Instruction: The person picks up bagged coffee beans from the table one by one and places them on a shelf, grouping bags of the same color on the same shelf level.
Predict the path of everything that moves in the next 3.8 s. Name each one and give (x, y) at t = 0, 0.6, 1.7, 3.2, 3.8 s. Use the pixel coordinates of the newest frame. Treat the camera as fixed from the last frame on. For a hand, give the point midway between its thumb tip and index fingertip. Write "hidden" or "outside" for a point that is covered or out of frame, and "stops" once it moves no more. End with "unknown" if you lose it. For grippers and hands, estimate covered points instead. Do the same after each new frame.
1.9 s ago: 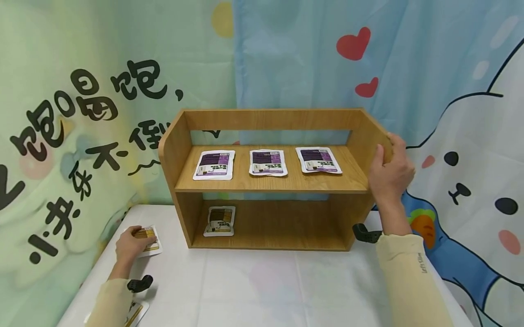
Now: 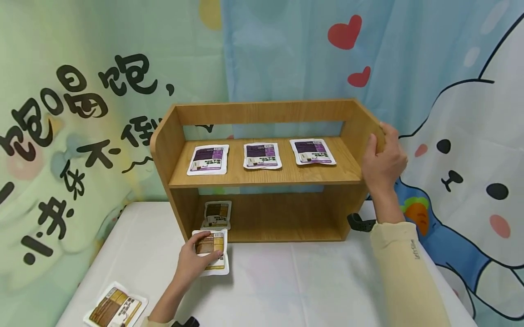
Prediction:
yellow-brown coffee bag: (211, 252) (241, 228) (261, 213) stops
left hand: (236, 236) (265, 215) (283, 202) (282, 203) (273, 209)

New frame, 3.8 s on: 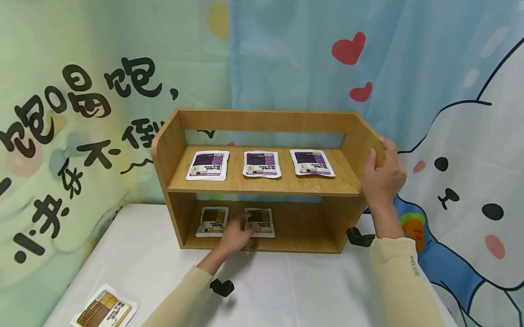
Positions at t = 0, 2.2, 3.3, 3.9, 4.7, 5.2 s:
yellow-brown coffee bag: (105, 311) (131, 293) (192, 276) (251, 263) (285, 235) (296, 225)
left hand: (270, 217) (157, 287) (217, 260) (269, 246) (304, 223) (315, 213)

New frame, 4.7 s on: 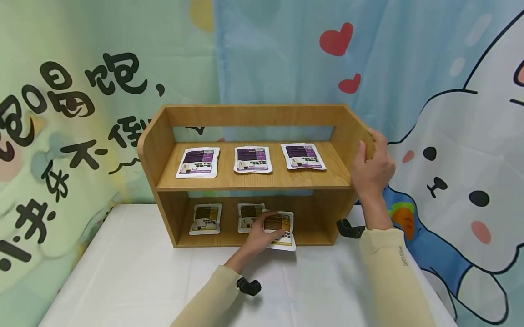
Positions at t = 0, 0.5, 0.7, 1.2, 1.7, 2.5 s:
yellow-brown coffee bag: (278, 230) (290, 220) (294, 215) (298, 210) (296, 214) hidden
left hand: (297, 217) (308, 207) (312, 202) (314, 198) (312, 205) unknown

